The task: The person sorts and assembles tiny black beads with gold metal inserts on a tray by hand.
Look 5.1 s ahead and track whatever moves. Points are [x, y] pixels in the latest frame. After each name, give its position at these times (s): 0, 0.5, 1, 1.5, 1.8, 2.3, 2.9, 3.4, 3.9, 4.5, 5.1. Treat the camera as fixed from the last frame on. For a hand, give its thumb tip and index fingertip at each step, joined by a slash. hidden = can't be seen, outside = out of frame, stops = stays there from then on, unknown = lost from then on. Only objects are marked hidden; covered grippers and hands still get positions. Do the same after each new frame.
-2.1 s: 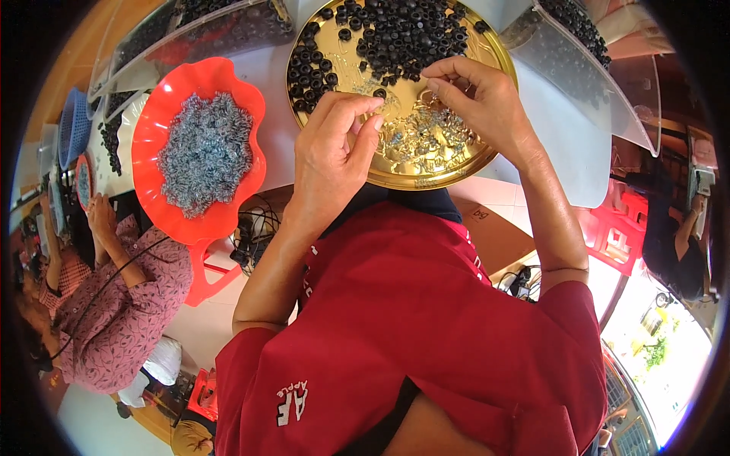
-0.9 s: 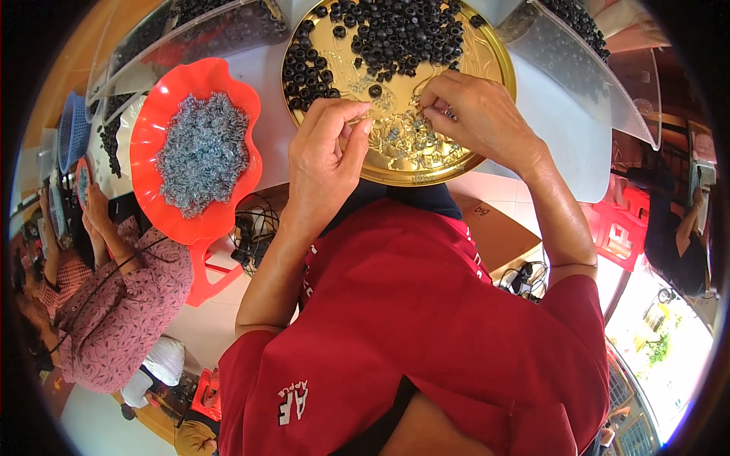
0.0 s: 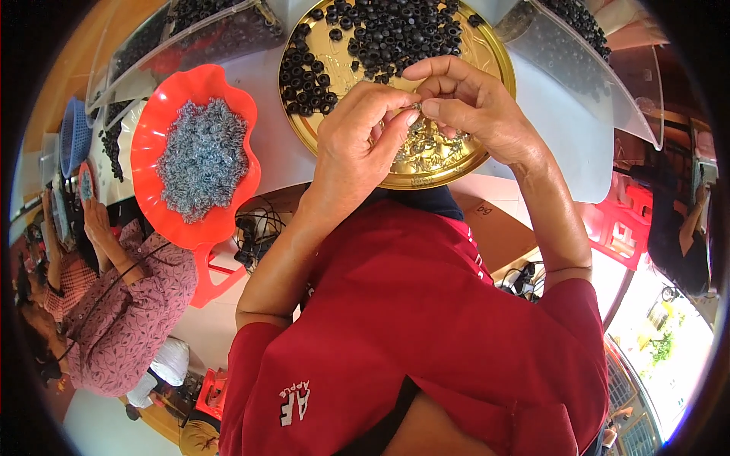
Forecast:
small silver-blue metal spring: hidden [392, 138] [392, 138] [403, 122] [410, 113] [421, 96] [408, 107] [383, 121] [377, 120] hidden hidden
left hand: [411, 115]/[412, 99] [346, 114]/[348, 97] [359, 131]/[362, 116] [361, 136]/[365, 121] [359, 136]/[365, 121] [342, 134]/[346, 119] [353, 133]/[361, 112] [373, 127]/[374, 111] [372, 127]/[369, 115] [339, 121]/[339, 104] [354, 127]/[356, 112]
right hand: [425, 104]/[408, 76] [410, 131]/[401, 127] [411, 127]/[406, 124] [403, 134]/[401, 125] [406, 132]/[404, 122] [430, 107]/[428, 96] [420, 107]/[406, 99] [397, 120]/[384, 114] [390, 118]/[380, 109] [407, 113]/[403, 102] [401, 126]/[401, 119]

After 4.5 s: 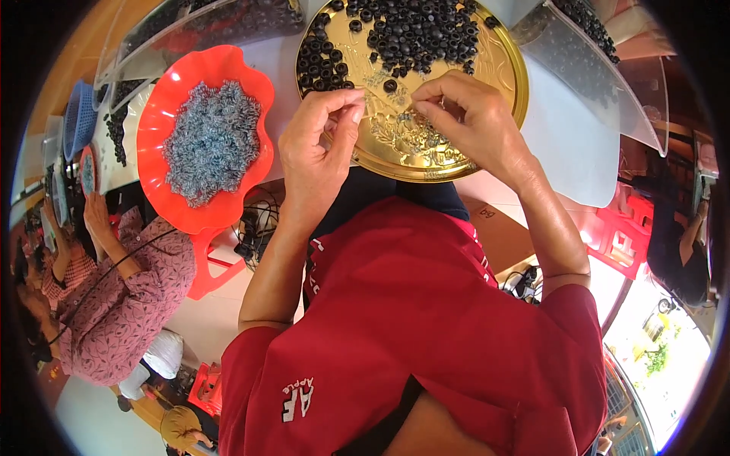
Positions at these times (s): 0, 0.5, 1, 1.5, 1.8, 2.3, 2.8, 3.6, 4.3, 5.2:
small tangle of metal springs: hidden hidden [403, 121] [401, 117] [399, 114] [396, 115] [398, 114] [392, 119] [382, 114] [376, 129]
left hand: [357, 110]/[358, 93] [372, 117]/[375, 102] [373, 120]/[378, 106] [387, 119]/[393, 107] [392, 119]/[395, 105] [390, 126]/[389, 110] [390, 128]/[392, 111] [382, 126]/[386, 111] [371, 120]/[377, 105] [374, 139]/[371, 122]
right hand: [425, 108]/[421, 96] [417, 120]/[417, 113] [416, 125]/[413, 116] [412, 116]/[401, 111] [408, 113]/[398, 107] [408, 119]/[399, 110] [409, 115]/[403, 103] [403, 130]/[396, 95] [402, 123]/[401, 99] [390, 129]/[385, 117]

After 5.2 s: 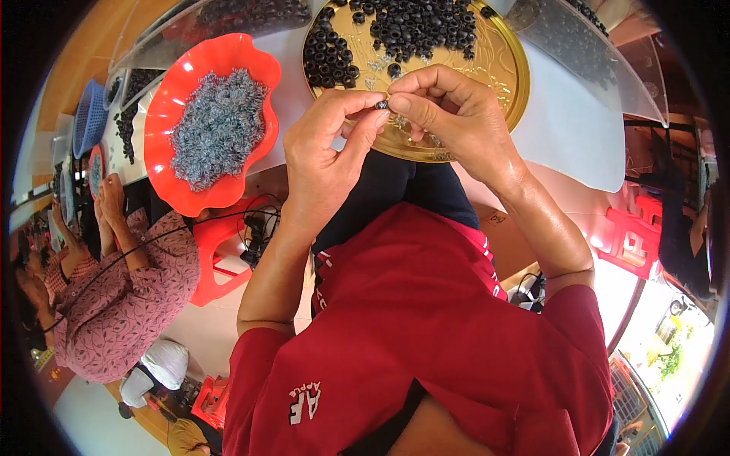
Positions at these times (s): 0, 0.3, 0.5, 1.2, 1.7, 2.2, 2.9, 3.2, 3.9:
left hand: [381, 115]/[377, 98] [377, 114]/[378, 101] [372, 108]/[378, 99] [386, 119]/[385, 100] [374, 104]/[379, 97] [378, 112]/[379, 98] [372, 110]/[376, 95] [370, 107]/[369, 85] [385, 101]/[381, 84]
right hand: [396, 102]/[391, 94] [398, 111]/[394, 94] [394, 117]/[393, 93] [405, 103]/[392, 80] [405, 102]/[393, 78] [401, 100]/[390, 79] [396, 102]/[386, 96] [398, 101]/[391, 87] [396, 98]/[395, 78]

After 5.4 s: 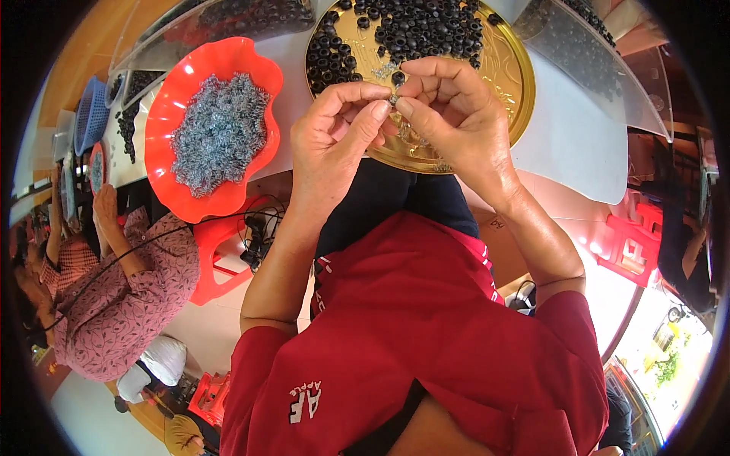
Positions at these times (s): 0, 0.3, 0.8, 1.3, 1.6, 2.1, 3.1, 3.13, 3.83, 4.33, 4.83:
small tangle of metal springs: [392, 100] [391, 102] [396, 95] [378, 87] [366, 84] [378, 97] [392, 101] [392, 102] [404, 114] [422, 104] [414, 109]
left hand: [383, 107]/[384, 94] [384, 112]/[381, 87] [384, 110]/[384, 88] [371, 98]/[373, 82] [359, 95]/[361, 79] [374, 105]/[370, 92] [384, 111]/[385, 96] [384, 110]/[386, 97] [383, 102]/[391, 109] [411, 118]/[411, 94] [403, 114]/[407, 103]
right hand: [405, 103]/[408, 66] [403, 104]/[404, 63] [406, 104]/[410, 64] [407, 96]/[405, 66] [409, 92]/[406, 64] [394, 91]/[390, 82] [406, 100]/[398, 97] [404, 102]/[398, 97] [412, 116]/[414, 108] [440, 94]/[432, 91] [428, 103]/[417, 102]

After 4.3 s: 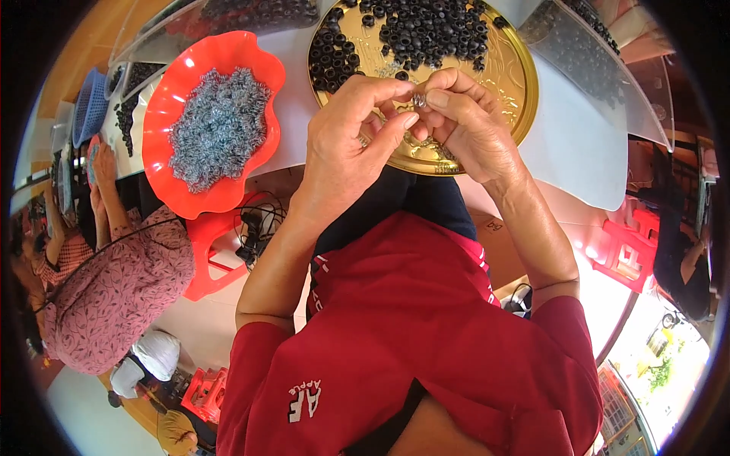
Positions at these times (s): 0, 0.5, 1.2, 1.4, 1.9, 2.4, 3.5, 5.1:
small tangle of metal springs: [419, 101] [410, 106] [403, 104] [404, 108] [401, 108] [395, 104] [388, 101] hidden
left hand: [407, 115]/[408, 91] [399, 110]/[403, 99] [402, 117]/[404, 93] [402, 121]/[403, 102] [398, 119]/[394, 101] [392, 116]/[389, 99] [382, 110]/[379, 102] [382, 99]/[382, 104]
right hand: [437, 92]/[429, 89] [424, 101]/[413, 99] [413, 104]/[408, 80] [417, 105]/[411, 71] [413, 106]/[405, 79] [405, 107]/[399, 82] [403, 97]/[391, 75] [406, 99]/[396, 67]

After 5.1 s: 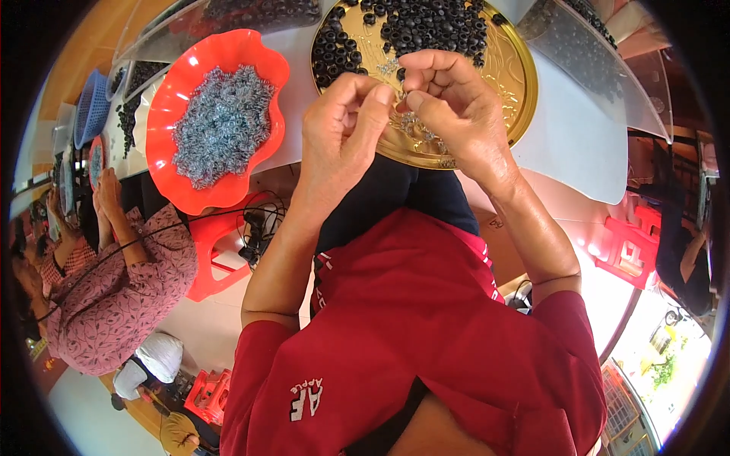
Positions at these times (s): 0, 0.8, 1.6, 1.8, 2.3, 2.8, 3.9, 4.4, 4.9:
left hand: [389, 95]/[389, 100] [393, 98]/[390, 86] [386, 98]/[382, 88] [382, 96]/[378, 86] [386, 102]/[382, 92] [380, 93]/[380, 96] [382, 134]/[381, 126] [379, 123]/[377, 113] [386, 122]/[391, 111]
right hand: [413, 95]/[402, 64] [410, 100]/[401, 84] [401, 99]/[401, 83] [403, 98]/[400, 82] [401, 98]/[396, 91] [402, 106]/[395, 83] [462, 94]/[457, 81] [420, 114]/[416, 102] [403, 77]/[407, 66]

